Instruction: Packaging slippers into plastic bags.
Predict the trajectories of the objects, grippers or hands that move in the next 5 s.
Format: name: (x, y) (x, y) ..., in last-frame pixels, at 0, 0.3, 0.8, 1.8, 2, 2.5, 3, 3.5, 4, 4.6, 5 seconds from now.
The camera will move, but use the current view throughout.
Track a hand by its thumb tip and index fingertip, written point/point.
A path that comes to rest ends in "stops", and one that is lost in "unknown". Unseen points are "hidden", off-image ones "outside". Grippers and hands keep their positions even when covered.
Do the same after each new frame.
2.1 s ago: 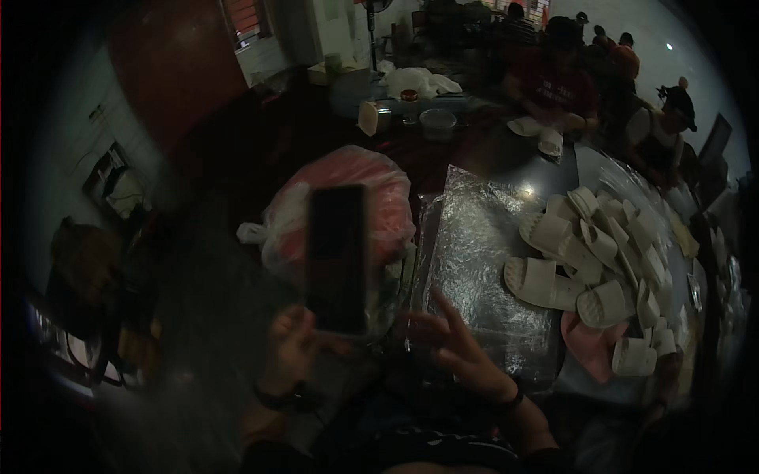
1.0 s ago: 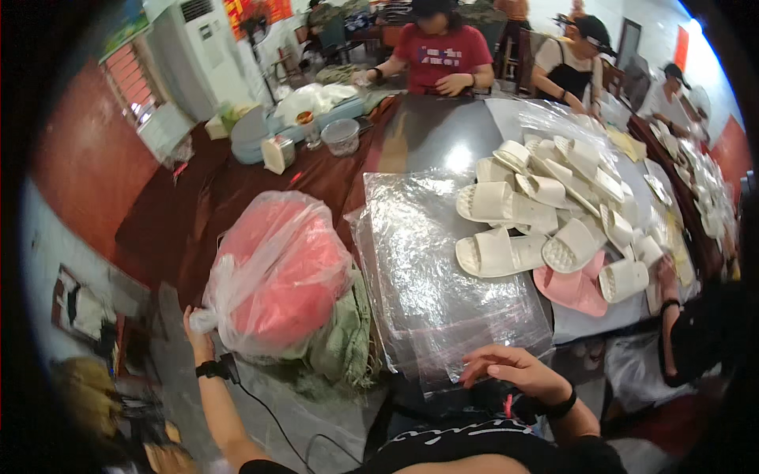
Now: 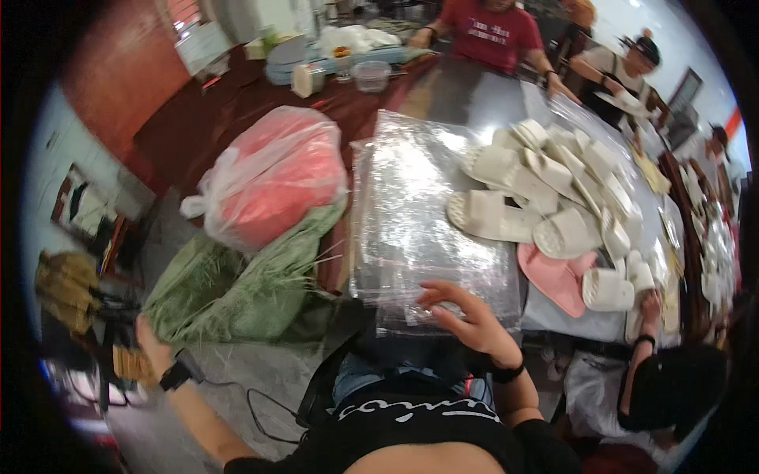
green woven sack: (243, 288) (249, 304) (278, 275) stops
left hand: (150, 316)/(154, 305) (169, 305)/(146, 297) (412, 272)/(414, 250) (526, 448)/(501, 463) (560, 439)/(528, 459) (545, 471)/outside outside outside outside/(480, 472) (390, 349)/(402, 343) (388, 349)/(405, 343)
right hand: (429, 315)/(419, 286) (424, 321)/(419, 289) (462, 275)/(468, 246) (342, 325)/(340, 325) (312, 336)/(322, 328) (317, 339)/(336, 339) (322, 331)/(346, 335) (314, 339)/(345, 336) (397, 311)/(400, 301) (457, 365)/(460, 350) (462, 361)/(458, 351)

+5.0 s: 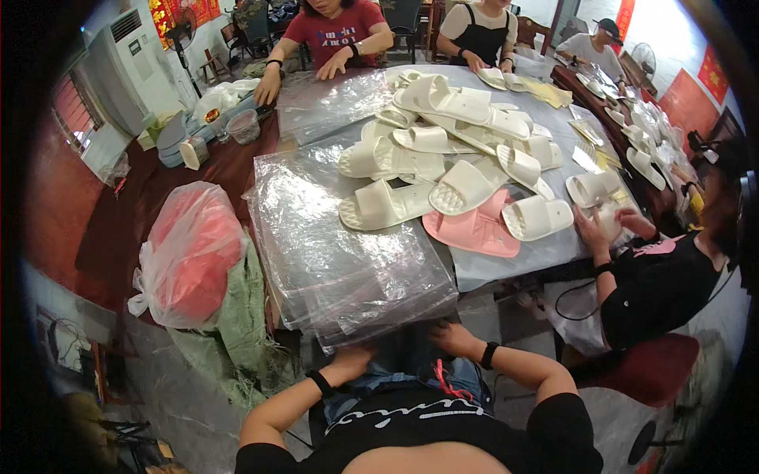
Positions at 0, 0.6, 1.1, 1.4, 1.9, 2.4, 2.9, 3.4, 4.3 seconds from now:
pair of white slippers: (388, 181) (388, 181) (388, 181) (389, 181) (376, 185) (369, 283) (406, 299) (391, 257) (358, 235)
clear plastic bag: (350, 243) (350, 243) (350, 243) (350, 243) (327, 237) (326, 211) (334, 220) (341, 231) (344, 238)
left hand: (363, 361)/(376, 350) (360, 378)/(359, 373) (374, 367)/(381, 358) (340, 289)/(338, 270) (351, 299)/(347, 277) (346, 284)/(346, 266) (337, 296)/(350, 265) (356, 320)/(385, 283) (433, 381)/(436, 375)
right hand: (437, 344)/(429, 337) (431, 365)/(430, 351) (431, 321)/(416, 318) (385, 195)/(400, 171) (358, 189)/(368, 174) (400, 261)/(381, 266) (422, 287)/(401, 289) (389, 278)/(382, 247) (326, 355)/(327, 346)

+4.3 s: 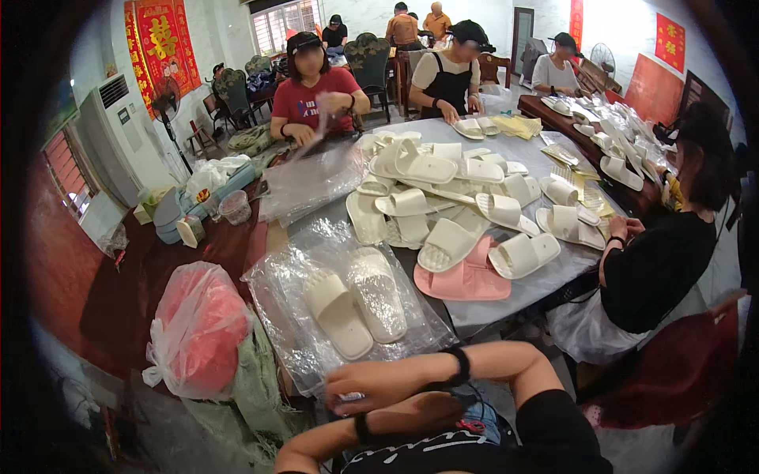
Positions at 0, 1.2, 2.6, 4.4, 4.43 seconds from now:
green woven sack: (247, 401) (247, 401) (247, 401) (255, 464) (255, 464)
pair of white slippers: (357, 302) (357, 302) (353, 306) (225, 428) (222, 424)
clear plastic bag: (346, 306) (346, 306) (340, 312) (230, 429) (226, 425)
left hand: (448, 426)/(451, 420) (470, 414)/(465, 410) (374, 413)/(374, 398) outside/(274, 470) outside/(274, 472)
right hand: (341, 415)/(341, 406) (309, 452)/(309, 438) (387, 369)/(365, 321) (265, 408)/(255, 412) (260, 426)/(254, 428)

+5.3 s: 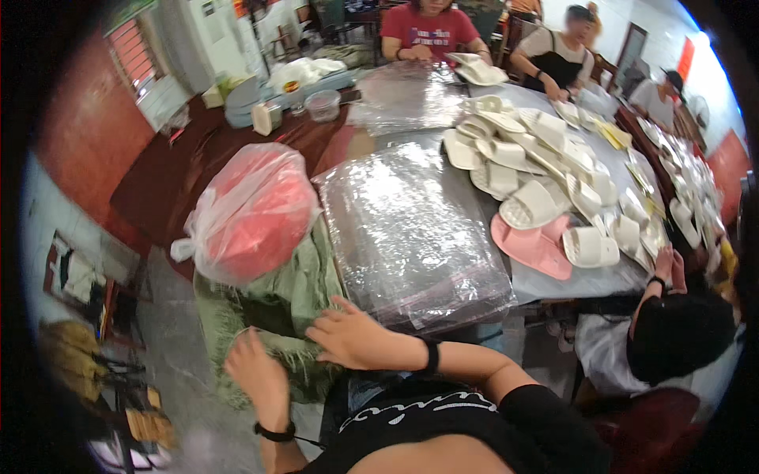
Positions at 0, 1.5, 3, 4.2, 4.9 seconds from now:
green woven sack: (270, 320) (299, 296) stops
pair of white slippers: (588, 224) (581, 214) (453, 323) (466, 277) (447, 260)
clear plastic bag: (409, 237) (409, 237) (411, 221) (416, 219) (419, 230)
left hand: (271, 362)/(254, 336) (395, 297)/(396, 281) (391, 270)/(396, 253) (407, 280)/(405, 254) (414, 297)/(414, 271)
right hand: (325, 356)/(318, 329) (588, 218)/(592, 213) (474, 310)/(454, 316) (476, 298)/(465, 274) (454, 270)/(452, 253)

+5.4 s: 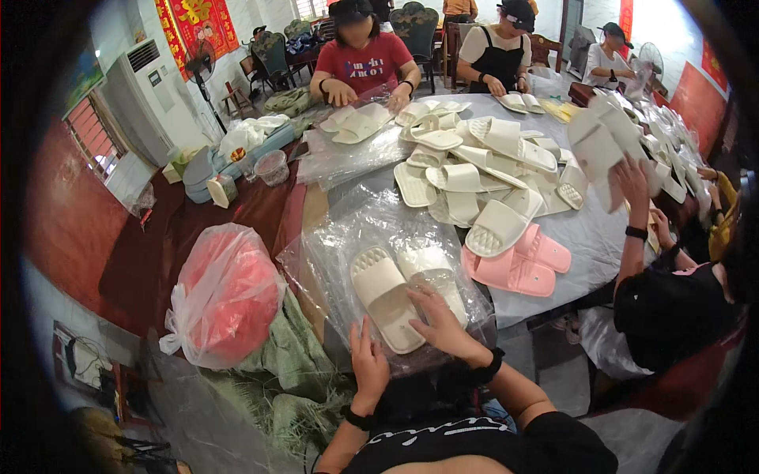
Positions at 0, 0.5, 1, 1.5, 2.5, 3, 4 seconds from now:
green woven sack: (279, 377) (279, 377) (279, 377) (279, 377) (278, 397) (282, 377) (292, 368)
pair of white slippers: (406, 294) (406, 289) (404, 287) (392, 278) (318, 324) (271, 387) hidden
clear plastic bag: (385, 284) (384, 288) (382, 285) (383, 284) (326, 339) (269, 383) hidden
pair of white slippers: (608, 148) (608, 148) (608, 148) (608, 148) (608, 148) (608, 148) (546, 195)
left hand: (375, 343)/(366, 318) (377, 348)/(380, 321) (373, 357)/(385, 329) (372, 353)/(382, 338) (344, 421)/(327, 411) (350, 421)/(336, 413) (416, 344)/(407, 319)
right hand: (415, 321)/(413, 287) (411, 338)/(398, 309) (443, 347)/(424, 316) (420, 363)/(407, 335) (397, 368)/(384, 345) (305, 409)/(290, 367) (545, 207)/(563, 192)

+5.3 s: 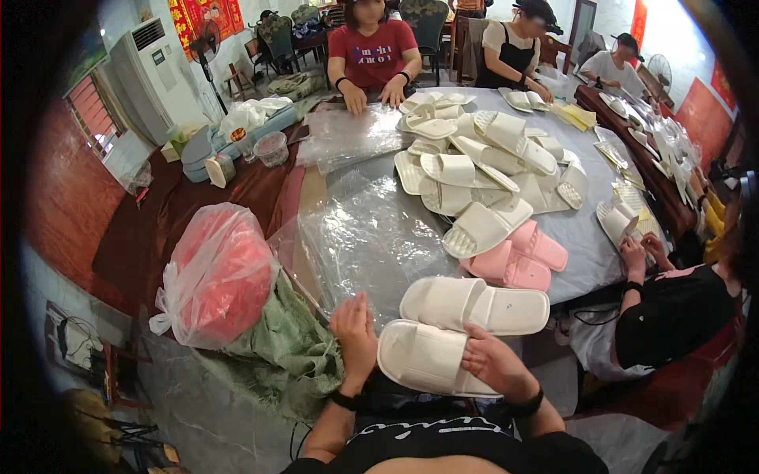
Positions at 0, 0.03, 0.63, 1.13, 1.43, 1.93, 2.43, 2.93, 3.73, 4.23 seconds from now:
pair of white slippers: (458, 332) (458, 331) (438, 312) (418, 304) (407, 291) (409, 296) (402, 285) (399, 280) (390, 279) (372, 262)
clear plastic bag: (368, 251) (368, 251) (376, 262) (386, 268) (388, 268) (389, 270) (390, 272) (391, 271) (391, 280) (378, 272)
left hand: (365, 314)/(357, 291) (367, 313)/(360, 292) (402, 331)/(405, 306) (371, 336)/(349, 310) (367, 337)/(350, 308) (360, 336)/(352, 308) (361, 343)/(367, 316) (358, 350)/(364, 319) (343, 348)/(348, 316) (356, 354)/(364, 315)
right hand: (474, 341)/(458, 329) (470, 343)/(456, 330) (447, 338)/(438, 298) (401, 321)/(418, 285) (388, 318)/(412, 277) (421, 367)/(396, 346) (402, 341)/(384, 322) (396, 346)/(380, 327) (426, 351)/(414, 317) (425, 316)/(433, 296)

